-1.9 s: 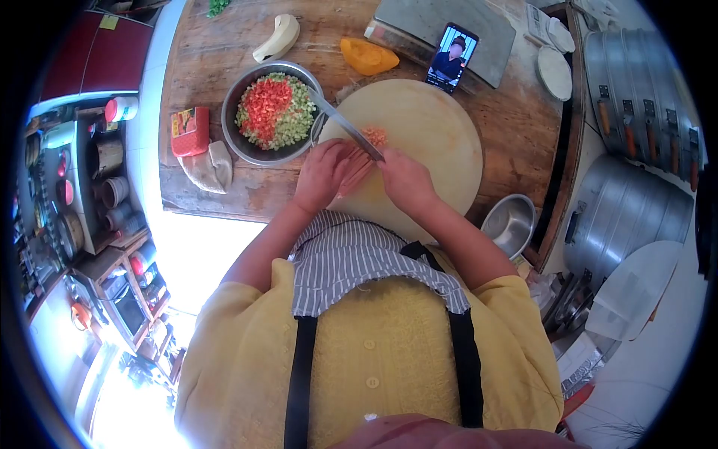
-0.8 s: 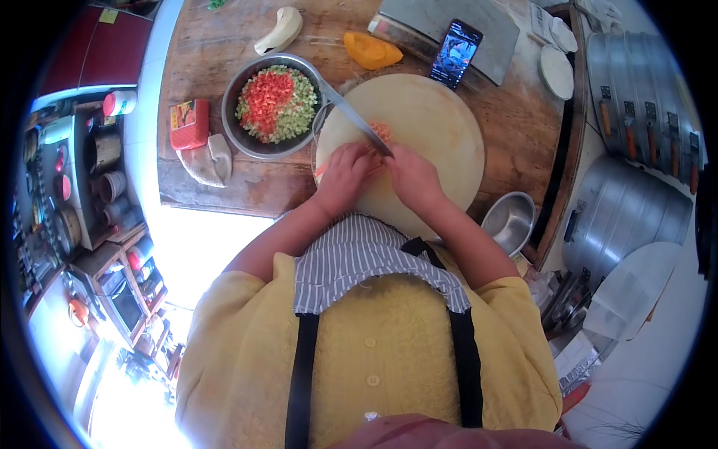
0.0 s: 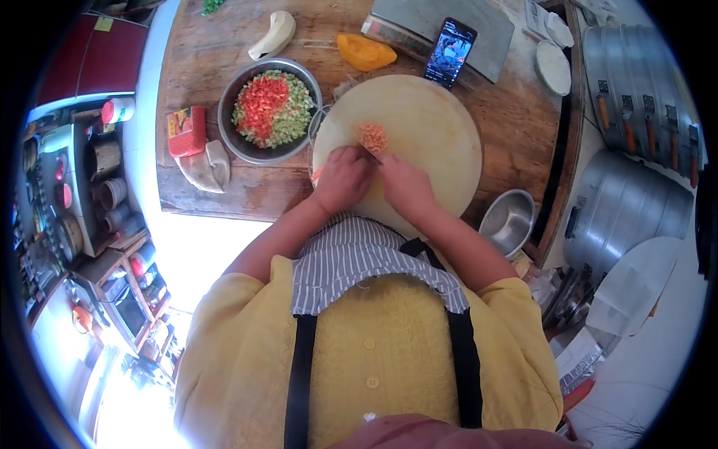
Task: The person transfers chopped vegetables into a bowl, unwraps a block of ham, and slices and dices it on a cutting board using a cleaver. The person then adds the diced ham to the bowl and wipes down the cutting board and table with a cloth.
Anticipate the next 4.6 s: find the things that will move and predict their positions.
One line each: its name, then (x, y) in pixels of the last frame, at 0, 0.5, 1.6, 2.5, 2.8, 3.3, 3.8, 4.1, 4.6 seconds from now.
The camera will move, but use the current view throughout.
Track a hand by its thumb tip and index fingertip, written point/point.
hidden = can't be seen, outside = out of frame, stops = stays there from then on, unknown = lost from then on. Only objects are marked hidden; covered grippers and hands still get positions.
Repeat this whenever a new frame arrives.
cleaver with black handle: (357, 141) (361, 133) (357, 130) (352, 153) (351, 142) (350, 158) (344, 149) (347, 159) (341, 148)
left hand: (371, 176)/(368, 169) (369, 177)/(366, 167) (364, 180)/(361, 169) (359, 182)/(359, 172) (358, 182)/(358, 172) (358, 183)/(357, 176) stops
right hand: (390, 174)/(384, 162) (396, 172)/(390, 158) (392, 175)/(386, 162) (385, 185)/(383, 177) (386, 179)/(384, 168) (380, 188)/(380, 180) (377, 185)/(378, 176) (377, 194)/(378, 185) (376, 187)/(377, 178)

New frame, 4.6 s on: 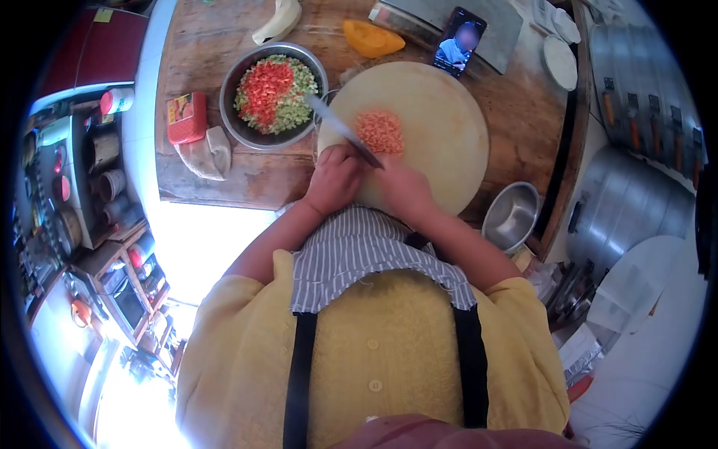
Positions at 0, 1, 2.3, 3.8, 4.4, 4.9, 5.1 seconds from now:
cleaver with black handle: (348, 134) (349, 150) (344, 157) (354, 133) (352, 132) (349, 133) (342, 141)
right hand: (383, 174)/(384, 165) (383, 185)/(383, 176) (372, 187)/(376, 179) (383, 175)/(385, 165) (383, 173)/(384, 166) (384, 173)/(386, 168) (378, 179)/(380, 173)

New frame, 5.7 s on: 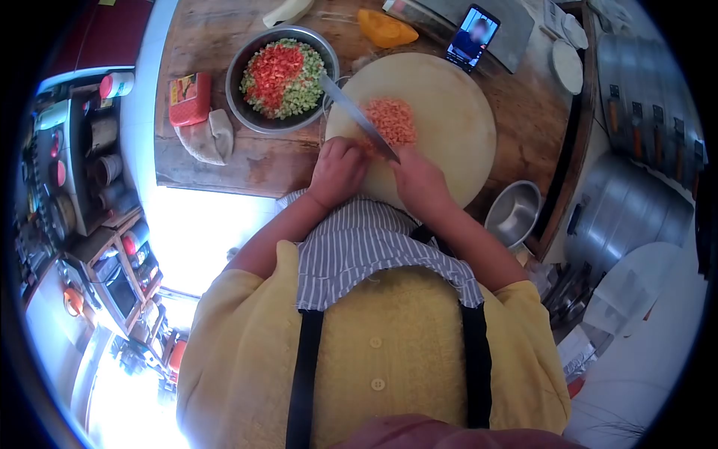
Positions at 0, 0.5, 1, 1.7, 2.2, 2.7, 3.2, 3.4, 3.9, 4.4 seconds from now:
cleaver with black handle: (362, 121) (359, 125) (351, 124) (343, 129) (349, 122) (338, 136) (342, 126) (333, 139) (354, 119) (355, 120)
left hand: (364, 163)/(363, 154) (363, 164)/(362, 156) (361, 165)/(365, 156) (358, 167)/(363, 158) (356, 167)/(360, 158) (354, 172)/(359, 164) (349, 177)/(357, 166) (349, 180)/(356, 169) (357, 174)/(366, 162) (348, 161)/(351, 154)
right hand: (394, 165)/(396, 156) (390, 169)/(391, 158) (388, 168)/(388, 157) (380, 172)/(382, 164) (384, 167)/(384, 158) (375, 175)/(375, 164) (374, 173)/(375, 162) (371, 178)/(373, 171) (384, 165)/(388, 157) (387, 166)/(389, 157)

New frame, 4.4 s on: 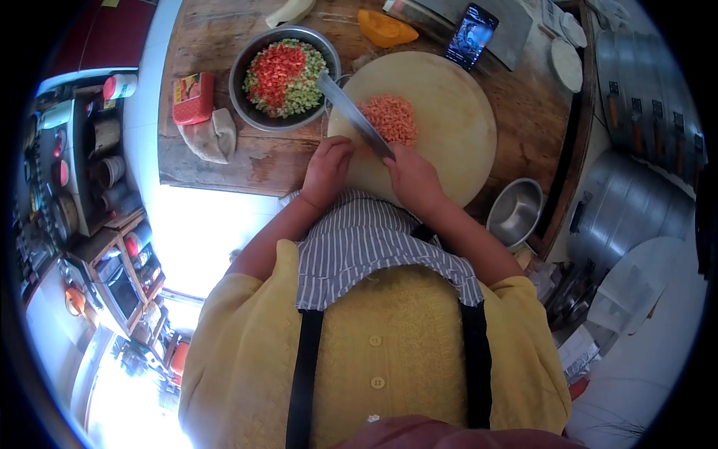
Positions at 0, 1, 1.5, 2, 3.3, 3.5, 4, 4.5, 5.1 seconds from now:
cleaver with black handle: (357, 117) (351, 114) (391, 100) (337, 72) (410, 172) (426, 188) (413, 181) (386, 174) (320, 118)
pink chopped ham: (388, 120) (388, 120) (388, 120) (388, 120) (388, 120) (388, 120) (388, 120) (396, 127) (313, 92)
left hand: (350, 157)/(353, 151) (342, 170)/(344, 166) (350, 154)/(350, 142) (300, 84)/(286, 64) (289, 85)/(290, 74) (291, 83)/(294, 72) (388, 125)/(388, 89) (394, 159)/(397, 123) (315, 107)/(308, 70)
right hand: (388, 162)/(390, 153) (380, 162)/(385, 153) (403, 151)/(404, 146) (342, 116)/(344, 116) (394, 205)/(393, 208) (406, 215)/(405, 219) (389, 207)/(389, 211) (356, 198)/(359, 198) (305, 159)/(314, 160)

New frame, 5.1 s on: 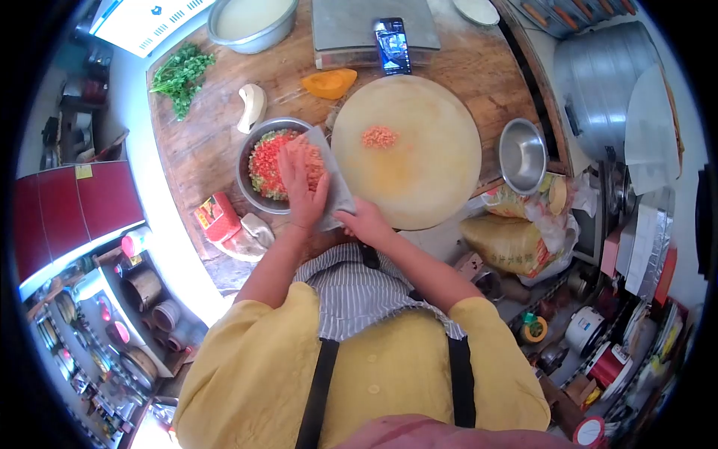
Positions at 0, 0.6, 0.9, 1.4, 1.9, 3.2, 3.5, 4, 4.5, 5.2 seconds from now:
cleaver with black handle: (328, 180) (409, 172) (445, 167) (349, 155) (331, 181) (330, 195) (334, 183) (354, 162) (270, 185) (319, 184)
pink chopped ham: (311, 164) (270, 168) stops
left hand: (320, 173)/(298, 149) (287, 158)/(287, 150) (372, 138)/(364, 119) (339, 138)/(326, 122) (289, 148)/(262, 138) (273, 163)/(257, 152) (255, 171)/(253, 165) (271, 165)/(266, 157) (241, 168)/(267, 155) (248, 177)/(261, 165)
right hand: (335, 215)/(342, 213) (414, 208)/(418, 210) (439, 198)/(441, 199) (356, 189)/(362, 191) (354, 211)/(359, 208) (351, 229)/(357, 225) (353, 218)/(361, 216) (367, 202)/(373, 202) (308, 211)/(315, 204) (344, 207)/(350, 210)

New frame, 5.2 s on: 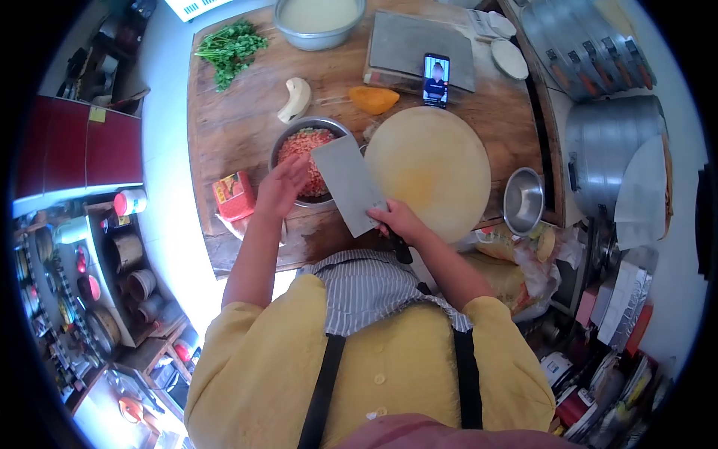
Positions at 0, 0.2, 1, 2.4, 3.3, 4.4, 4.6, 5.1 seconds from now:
cleaver with black handle: (351, 186) (367, 175) (351, 160) (397, 210) (446, 181) stops
steel bowl of diced vegetables: (313, 162) (313, 162) (313, 162) (313, 162) (313, 162) (286, 212) (269, 228) (257, 292)
beige cloth: (238, 228) (238, 228) (287, 210) (293, 136) (402, 164) (426, 135) (367, 149) (336, 123)
left hand: (287, 162)/(300, 155) (300, 167)/(298, 160) (284, 231)/(276, 215) (297, 150)/(290, 136) (381, 176)/(395, 176) (274, 248)/(280, 246) (267, 269)/(273, 267) (266, 322)/(268, 313)
right hand: (369, 212)/(373, 216) (380, 206)/(381, 210) (361, 198)/(362, 193) (410, 216)/(405, 233) (417, 163)/(412, 155) (414, 143)/(425, 138) (362, 165)/(373, 154) (340, 139)/(338, 131)

